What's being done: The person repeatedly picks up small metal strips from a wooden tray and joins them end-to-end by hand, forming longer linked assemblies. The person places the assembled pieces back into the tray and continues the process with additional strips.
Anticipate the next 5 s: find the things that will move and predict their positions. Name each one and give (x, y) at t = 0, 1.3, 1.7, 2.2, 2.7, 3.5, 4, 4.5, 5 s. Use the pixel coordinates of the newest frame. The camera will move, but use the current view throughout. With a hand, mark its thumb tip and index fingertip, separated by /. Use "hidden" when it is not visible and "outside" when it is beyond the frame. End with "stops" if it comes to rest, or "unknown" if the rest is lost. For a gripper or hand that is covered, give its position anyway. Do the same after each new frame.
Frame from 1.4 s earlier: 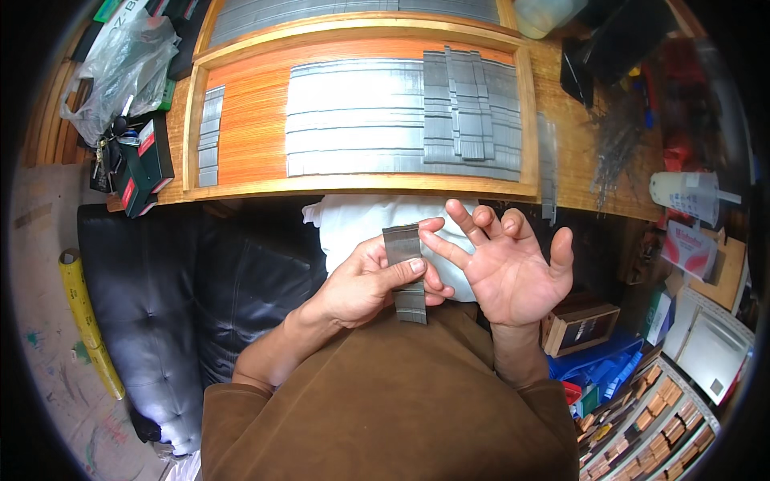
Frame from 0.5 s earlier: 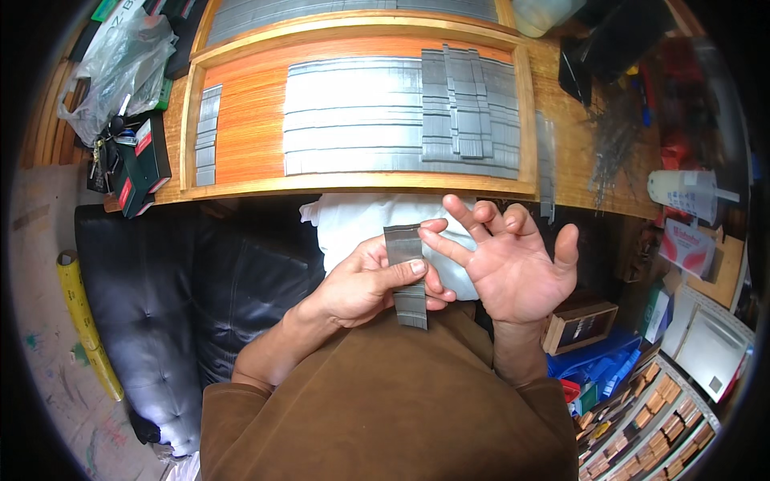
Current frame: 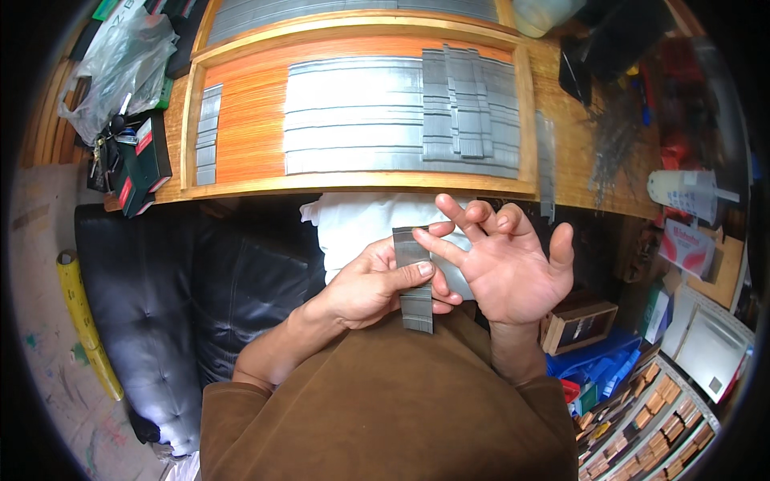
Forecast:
flat bundle of metal needles: (414, 280) (414, 282) (419, 284) (410, 276) (413, 281) (415, 246) (411, 251) (398, 254) (401, 264)
left hand: (429, 261)/(449, 234) (429, 265)/(449, 260) (433, 264)/(449, 263) (425, 257)/(443, 229) (427, 261)/(447, 244) (426, 224)/(450, 215) (427, 241)/(444, 230) (417, 258)/(430, 242) (418, 260)/(427, 248)
right hand: (570, 229)/(510, 233) (555, 221)/(497, 237) unknown

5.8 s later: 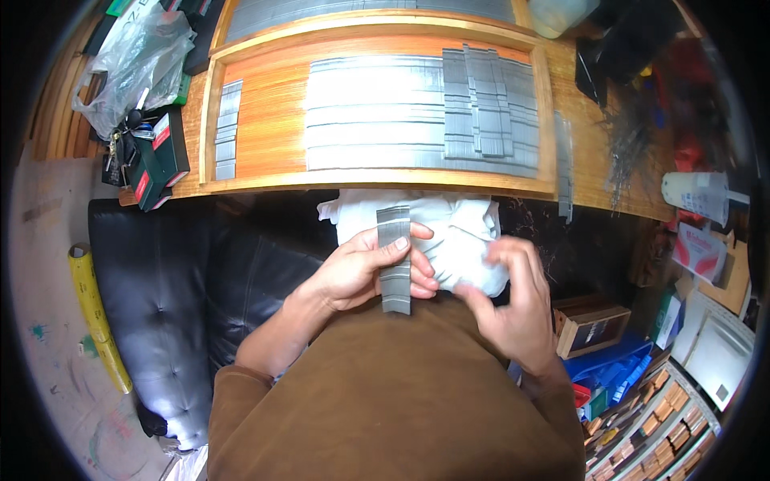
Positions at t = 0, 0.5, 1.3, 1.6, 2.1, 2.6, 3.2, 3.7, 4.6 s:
flat bundle of metal needles: (395, 261) (434, 245) (430, 242) (430, 241) (433, 244) (433, 243) (448, 179) (425, 270) (394, 256)
left hand: (407, 241)/(429, 234) (440, 220)/(463, 222) (441, 222)/(446, 215) (441, 222)/(447, 213) (445, 227)/(448, 224) (446, 227)/(450, 222) (453, 197)/(471, 170) (442, 247)/(443, 248) (401, 250)/(415, 235)
right hand: (461, 287)/(490, 258) (421, 312)/(423, 299) (414, 299)/(415, 289) (418, 298)/(418, 288) (415, 305)/(417, 293) (425, 313)/(428, 303) (455, 186)/(451, 168) (431, 229)/(427, 234) (398, 255)/(399, 237)

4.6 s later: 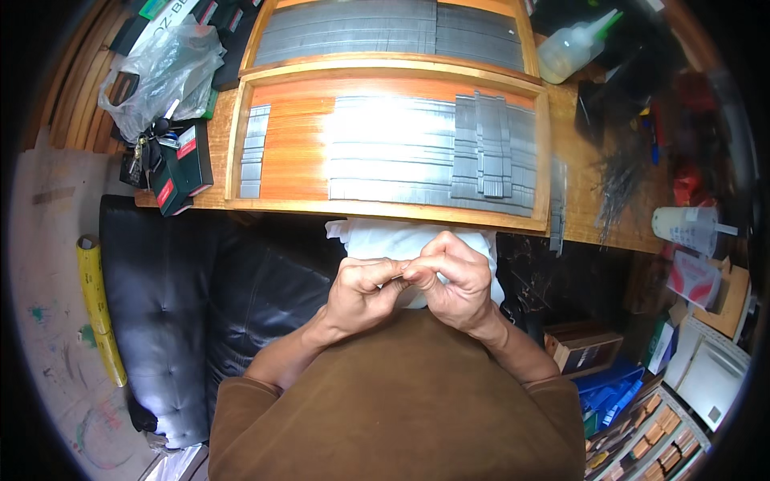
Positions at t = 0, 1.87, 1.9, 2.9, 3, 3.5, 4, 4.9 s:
flat bundle of metal needles: (398, 281) (385, 272) (384, 272) (357, 276) (357, 276) (359, 275) (363, 274) (369, 273)
left hand: (404, 276)/(417, 263) (382, 275)/(398, 257) (381, 275)/(397, 257) (368, 275)/(373, 257) (367, 276)/(373, 258) (362, 275)/(375, 262) (374, 274)/(380, 262) (378, 276)/(382, 262)
right hand: (402, 280)/(404, 265) (386, 278)/(384, 264) (385, 278)/(383, 265) (362, 277)/(356, 264) (362, 277)/(355, 265) (362, 279)/(357, 267) (374, 276)/(378, 264) (377, 275)/(383, 265)

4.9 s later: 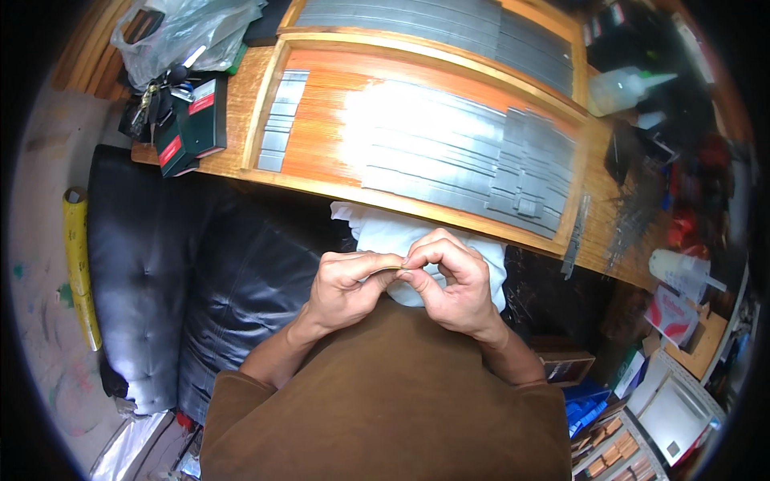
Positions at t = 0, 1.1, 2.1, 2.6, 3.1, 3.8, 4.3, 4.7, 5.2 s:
flat bundle of metal needles: (391, 269) (417, 265) (410, 277) (409, 275) (418, 271) (419, 268) (404, 274) stops
left hand: (397, 273)/(404, 260) (428, 272)/(436, 263) (410, 277)/(427, 266) (420, 277)/(429, 269) (430, 281)/(436, 276) (425, 269)/(431, 262) (410, 275)/(420, 266) (412, 274)/(426, 264) (422, 268)/(424, 266)
right hand: (401, 274)/(410, 265) (535, 266)/(543, 247) (413, 283)/(417, 270) (410, 281)/(411, 264) (422, 267)/(425, 257) (417, 266)/(419, 250) (406, 276)/(406, 264) (407, 275)/(407, 262) (460, 270)/(480, 251)

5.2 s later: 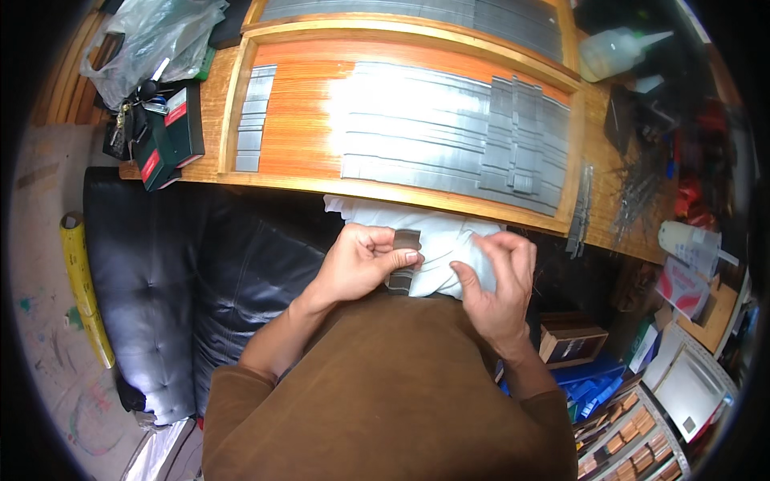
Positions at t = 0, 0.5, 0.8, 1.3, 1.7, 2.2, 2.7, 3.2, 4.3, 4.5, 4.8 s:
flat bundle of metal needles: (402, 260) (413, 277) (412, 276) (414, 270) (416, 260) (430, 259) (413, 291) (253, 134) (387, 266) (390, 268) (403, 264)
white cloth: (433, 240) (430, 233) (438, 240) (438, 254) (410, 240) stops
left hand: (416, 256)/(419, 254) (430, 257)/(435, 249) (427, 262)/(431, 255) (428, 262)/(434, 254) (429, 246)/(428, 246) (447, 240)/(449, 238) (418, 278)/(433, 268) (283, 132)/(290, 108) (399, 264)/(412, 252) (407, 269)/(419, 253) (410, 270)/(424, 257)
right hand: (457, 256)/(476, 235) (431, 257)/(427, 241) (426, 244)/(428, 218) (446, 222)/(439, 220) (460, 249)/(471, 232) (438, 221)/(432, 221) (413, 289)/(413, 273) (258, 140)/(244, 127) (389, 274)/(387, 257) (394, 272)/(393, 258) (401, 270)/(403, 256)

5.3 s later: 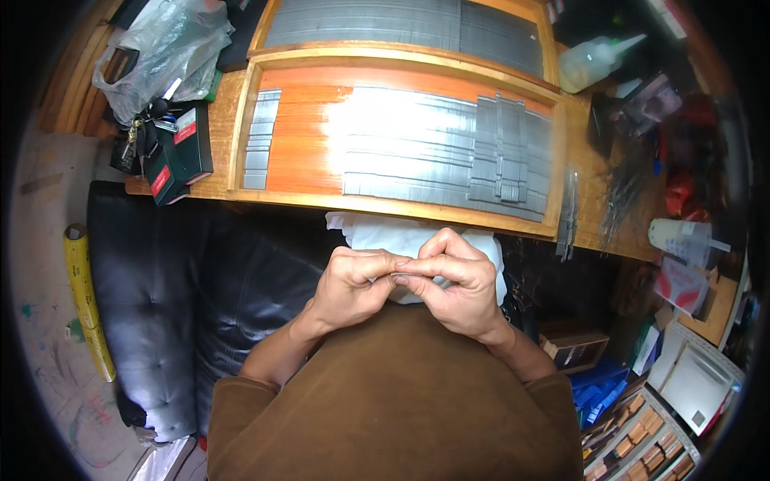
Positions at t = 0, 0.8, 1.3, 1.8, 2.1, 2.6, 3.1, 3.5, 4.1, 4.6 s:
flat bundle of metal needles: (397, 274) (303, 153) (310, 160) (313, 169) (308, 199) (426, 272) (417, 272) (412, 272) (416, 271) (406, 273)
left hand: (397, 274)/(415, 260) (303, 160)/(321, 138) (315, 164)/(330, 153) (312, 171)/(329, 163) (324, 198)/(337, 176) (424, 268)/(440, 258) (421, 271)/(434, 261) (422, 275)/(429, 262) stops
right hand: (398, 281)/(396, 263) (293, 168)/(283, 154) (300, 177)/(289, 160) (298, 190)/(288, 164) (305, 217)/(298, 185) (426, 275)/(429, 258) (420, 277)/(426, 264) (413, 277)/(417, 264) (407, 281)/(413, 264) (407, 279)/(409, 265)

